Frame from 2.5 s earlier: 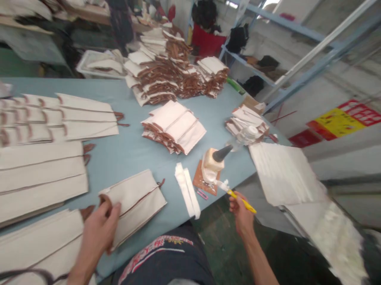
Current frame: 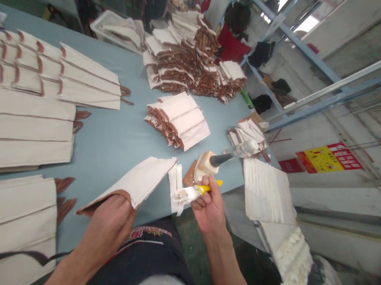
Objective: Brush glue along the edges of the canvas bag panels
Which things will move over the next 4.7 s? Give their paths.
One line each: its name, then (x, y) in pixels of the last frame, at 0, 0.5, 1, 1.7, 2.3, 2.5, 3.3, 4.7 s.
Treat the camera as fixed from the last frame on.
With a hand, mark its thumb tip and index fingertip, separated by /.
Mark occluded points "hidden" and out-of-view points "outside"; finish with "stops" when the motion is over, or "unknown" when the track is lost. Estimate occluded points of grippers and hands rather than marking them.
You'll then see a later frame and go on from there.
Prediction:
yellow-handled glue brush: (189, 191) (185, 195) (175, 190) (172, 209) (166, 187) (171, 181) (168, 190) (159, 177)
cream canvas bag panel with brown trim: (136, 184) (138, 186) (137, 187) (136, 184) (135, 182) (135, 180) (137, 179) (139, 192)
left hand: (132, 203)/(133, 220) (129, 211)/(138, 221) (129, 214)/(141, 220) (131, 210)/(139, 216) (131, 202)/(137, 214) (130, 201)/(136, 214) (126, 206)/(135, 213) (124, 189)/(117, 202)

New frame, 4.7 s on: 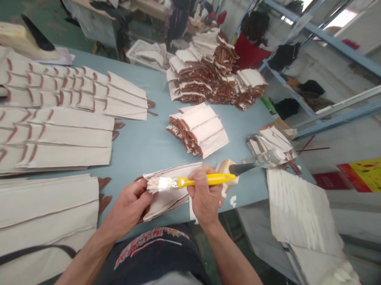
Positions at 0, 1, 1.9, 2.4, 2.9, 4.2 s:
yellow-handled glue brush: (191, 181) (196, 188) (196, 195) (191, 194) (204, 187) (215, 167)
cream canvas bag panel with brown trim: (170, 194) (172, 197) (168, 201) (164, 203) (167, 205) (187, 191)
left hand: (159, 189)/(153, 200) (166, 194)/(154, 207) (165, 198)/(155, 209) (160, 201)/(150, 217) (159, 198)/(150, 209) (163, 199)/(163, 183)
right hand: (198, 163)/(193, 181) (211, 175)/(200, 188) (210, 190)/(198, 197) (204, 181)/(195, 193) (221, 176)/(206, 185) (215, 164)/(203, 162)

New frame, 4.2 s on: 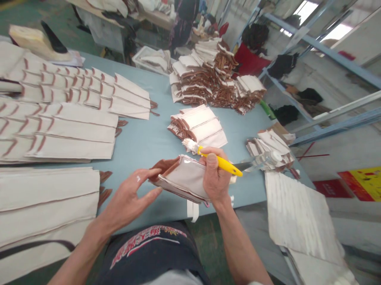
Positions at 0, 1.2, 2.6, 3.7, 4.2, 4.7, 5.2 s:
yellow-handled glue brush: (210, 157) (202, 179) (207, 191) (199, 196) (187, 174) (202, 151) (207, 175)
cream canvas bag panel with brown trim: (183, 179) (166, 194) (163, 202) (169, 204) (166, 197) (171, 184) (168, 202)
left hand: (160, 187)/(161, 173) (159, 200)/(166, 201) (158, 186)/(151, 193) (171, 197)/(167, 185) (168, 187)/(169, 180) (158, 195)/(166, 198) (151, 193)/(154, 205)
right hand: (209, 153)/(199, 153) (200, 172)/(193, 183) (219, 181)/(204, 191) (195, 199)/(186, 197) (185, 172)/(177, 168) (199, 147)/(190, 146) (218, 166)/(203, 177)

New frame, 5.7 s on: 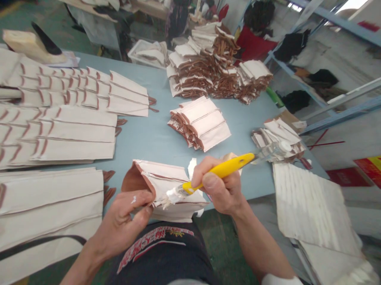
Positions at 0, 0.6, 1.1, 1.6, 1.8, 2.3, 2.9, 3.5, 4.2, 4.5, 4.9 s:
yellow-handled glue brush: (201, 181) (183, 180) (204, 171) (188, 193) (209, 193) (183, 189) (191, 169) (181, 179) (209, 187) (193, 210) (202, 191)
cream canvas bag panel with brown trim: (167, 190) (168, 204) (170, 205) (168, 209) (168, 211) (160, 206) (162, 199) (160, 194) (148, 186) (149, 182) (152, 185)
left hand: (151, 201)/(154, 214) (152, 204)/(159, 217) (154, 198)/(160, 202) unknown
right hand: (201, 177)/(189, 188) (187, 169)/(178, 186) (211, 161)/(194, 175) (190, 202)/(179, 196) (207, 198)/(193, 198) (185, 204)/(175, 197) (194, 171)/(184, 167) (185, 187)/(172, 181) (215, 175)/(198, 186) (190, 194)/(178, 204) (202, 183)/(189, 190)

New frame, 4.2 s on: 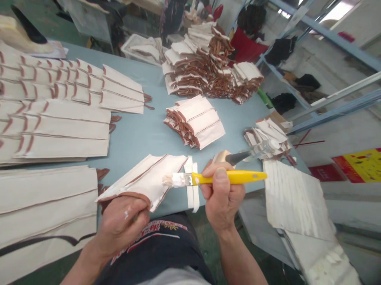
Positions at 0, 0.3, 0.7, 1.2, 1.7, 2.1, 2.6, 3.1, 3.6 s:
yellow-handled glue brush: (210, 179) (195, 202) (203, 184) (194, 150) (190, 142) (209, 167) (177, 168) (186, 172) (177, 194)
cream canvas bag panel with brown trim: (149, 181) (149, 178) (152, 181) (165, 181) (169, 178) (170, 193) (172, 195) (169, 198) (158, 189)
left hand: (141, 200)/(147, 214) (143, 200)/(149, 213) (148, 198)/(152, 209) (145, 167)/(159, 171) (159, 187)/(161, 196) (155, 194)/(160, 203) (153, 195)/(159, 206) (146, 196)/(154, 203) (146, 195)/(154, 202)
right hand: (216, 168)/(199, 179) (192, 187)/(180, 196) (203, 176)/(190, 184) (192, 147)/(184, 148) (190, 137)/(183, 142) (211, 157)/(199, 168) (178, 155)/(171, 174) (184, 159)/(173, 177) (183, 188)/(172, 194)

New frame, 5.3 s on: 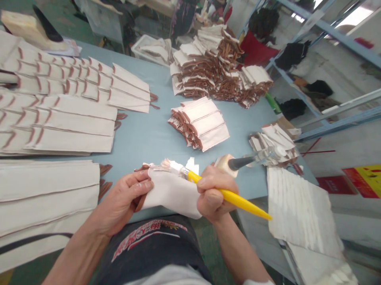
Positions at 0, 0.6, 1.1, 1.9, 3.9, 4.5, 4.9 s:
yellow-handled glue brush: hidden (169, 207) (210, 175) (179, 152) hidden hidden hidden
cream canvas bag panel with brown trim: (168, 192) (170, 185) (162, 184) (146, 162) (136, 88) (137, 90) (139, 89)
left hand: (163, 190)/(160, 184) (157, 184)/(158, 185) (151, 184)/(157, 187) (118, 155)/(128, 161) (132, 72)/(132, 75) (125, 69)/(118, 67) (184, 109)/(184, 111)

